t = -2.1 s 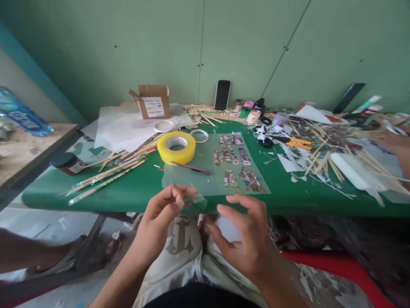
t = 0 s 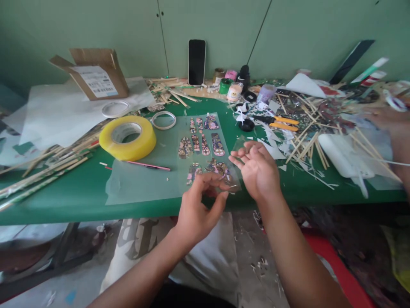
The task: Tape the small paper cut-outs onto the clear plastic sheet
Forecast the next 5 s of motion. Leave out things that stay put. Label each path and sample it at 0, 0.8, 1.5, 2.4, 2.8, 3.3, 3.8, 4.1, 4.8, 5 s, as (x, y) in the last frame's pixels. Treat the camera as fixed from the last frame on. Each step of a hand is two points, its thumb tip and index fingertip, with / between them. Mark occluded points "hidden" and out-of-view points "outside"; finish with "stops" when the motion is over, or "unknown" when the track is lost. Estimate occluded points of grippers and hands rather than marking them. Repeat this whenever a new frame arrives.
clear tape strip: (229, 174) (180, 177) (207, 178) (208, 180) (210, 180) (208, 173) (205, 169) (203, 167) (203, 172) (196, 179)
left hand: (223, 193)/(219, 179) (188, 188)/(174, 179) (213, 215)/(205, 215) (212, 219)/(213, 200) (207, 224)/(222, 224) (208, 214)/(219, 191) (205, 213)/(218, 187) (212, 204)/(218, 189) (211, 187)/(215, 165) (210, 187)/(209, 160)
right hand: (252, 147)/(247, 147) (227, 165)/(230, 164) (215, 158)/(217, 160) (216, 162)/(216, 164) (217, 163)/(216, 164) (214, 158)/(216, 163) (214, 159)/(215, 164) (214, 159)/(217, 165) (216, 186)/(210, 164) (226, 202)/(221, 178)

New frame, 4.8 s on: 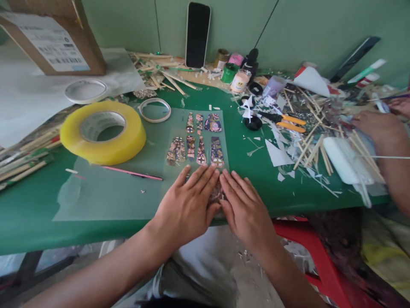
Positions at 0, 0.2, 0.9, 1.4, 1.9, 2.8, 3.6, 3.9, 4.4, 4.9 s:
yellowish packing tape roll: (103, 132) (103, 132) (103, 132) (103, 132) (103, 132) (99, 149) (72, 160) (69, 151) (74, 155) (74, 155)
slim pink craft knife: (133, 173) (133, 173) (133, 173) (133, 173) (133, 173) (133, 173) (32, 153) (88, 152) (57, 184) (73, 193)
clear tape strip: (217, 190) (208, 201) (208, 201) (208, 201) hidden hidden hidden hidden hidden hidden
left hand: (219, 200)/(222, 173) (218, 200)/(215, 166) (204, 226)/(201, 187) (206, 227)/(202, 191) (102, 174)/(76, 170) outside outside/(7, 234) outside outside outside
right hand: (224, 198)/(218, 173) (235, 216)/(233, 191) (199, 181)/(200, 154) (208, 157)/(209, 140) (152, 181)/(147, 169) (132, 165)/(105, 151) (21, 180)/(25, 174) (58, 173)/(71, 159) (66, 202)/(75, 192) (81, 208)/(89, 199)

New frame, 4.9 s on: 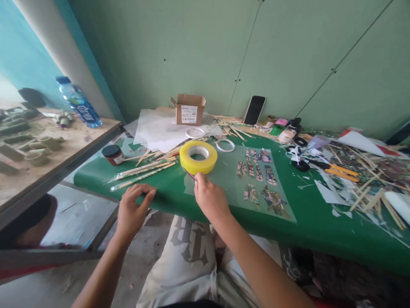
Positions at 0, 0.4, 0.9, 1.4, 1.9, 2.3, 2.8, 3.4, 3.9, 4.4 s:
slim pink craft knife: (190, 175) (191, 178) (191, 166) (201, 173) (194, 173) (216, 179) stops
clear tape strip: (167, 181) (166, 179) (161, 173) (137, 178) (144, 185) (153, 194) (197, 208) (252, 217) (269, 227) (269, 214)
left hand: (154, 190)/(154, 195) (153, 188)/(153, 192) (150, 178)/(149, 183) (134, 173)/(133, 178) (142, 184)/(142, 190) (148, 184)/(161, 189) (193, 201)/(206, 205) (252, 269)/(270, 236) (247, 271)/(279, 247) (263, 229)/(265, 206)
right hand: (198, 183)/(197, 181) (198, 184)/(194, 180) (193, 171)/(197, 161) (208, 179)/(206, 180) (200, 176)/(203, 177) (201, 180)/(197, 180) (243, 208)/(227, 205) (261, 222)/(257, 204) (280, 220)/(283, 206) (271, 232)/(272, 214)

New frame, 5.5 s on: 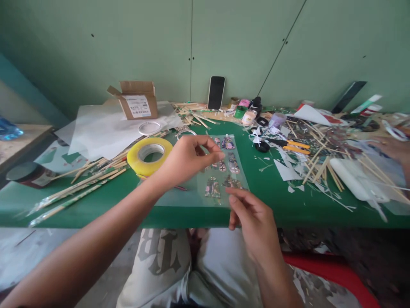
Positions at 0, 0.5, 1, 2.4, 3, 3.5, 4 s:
clear tape strip: (224, 175) (223, 156) (217, 158) (217, 160) (219, 163) (219, 164) (214, 161)
left hand: (224, 157)/(218, 159) (221, 141)/(217, 134) (212, 147)/(209, 140) (211, 149)/(210, 145) (217, 161)/(220, 158) (215, 168)/(217, 155) (215, 189)/(216, 174)
right hand: (229, 195)/(224, 193) (228, 166)/(237, 163) (222, 168)/(228, 163) (224, 171)/(227, 165) (224, 172)/(227, 166) (229, 175)/(231, 169) (216, 166)/(217, 153)

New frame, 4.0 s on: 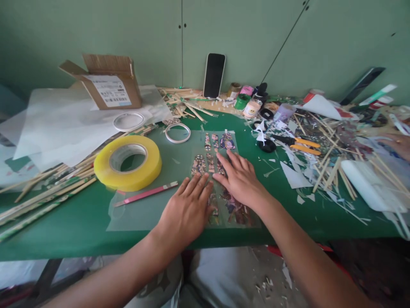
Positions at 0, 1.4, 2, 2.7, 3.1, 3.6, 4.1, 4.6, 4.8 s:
yellowish packing tape roll: (127, 163) (127, 163) (130, 169) (137, 173) (137, 173) (139, 169) (139, 166) stops
slim pink craft knife: (147, 193) (147, 193) (147, 193) (147, 193) (133, 172) (142, 172) (132, 186) (127, 189) (126, 189)
clear tape strip: hidden hidden hidden (83, 204) (86, 215) (77, 217) (65, 229) stops
left hand: (211, 204)/(213, 183) (117, 201)/(99, 199) (92, 198)/(93, 200) (47, 229)/(56, 218) (58, 238)/(67, 234) (37, 242)/(44, 243) (31, 255)/(42, 252) (30, 256)/(40, 256) (30, 256)/(40, 255)
right hand: (212, 172)/(214, 154) (148, 192)/(139, 180) (140, 193)/(133, 176) (144, 215)/(144, 207) (119, 201)/(122, 188) (129, 189)/(145, 182) (126, 207)/(131, 202) (118, 204)/(126, 198) (117, 204)/(125, 196)

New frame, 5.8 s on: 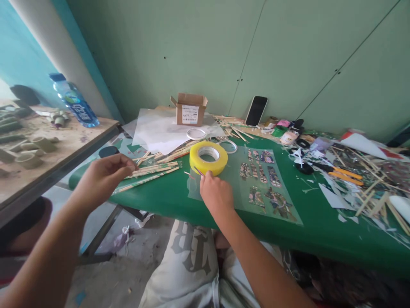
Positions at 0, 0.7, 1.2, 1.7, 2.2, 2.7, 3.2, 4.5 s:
slim pink craft knife: (199, 172) (201, 175) (213, 178) stops
clear tape strip: (163, 182) (155, 184) (188, 211) (256, 240) (314, 240) (303, 166) (281, 166) (274, 170)
right hand: (205, 177)/(208, 180) (205, 176)/(213, 177) (226, 220)/(223, 207) (265, 243)/(264, 249) (347, 223)/(338, 226) (318, 149)/(312, 154) (286, 151)/(281, 154) (272, 155)/(270, 158)

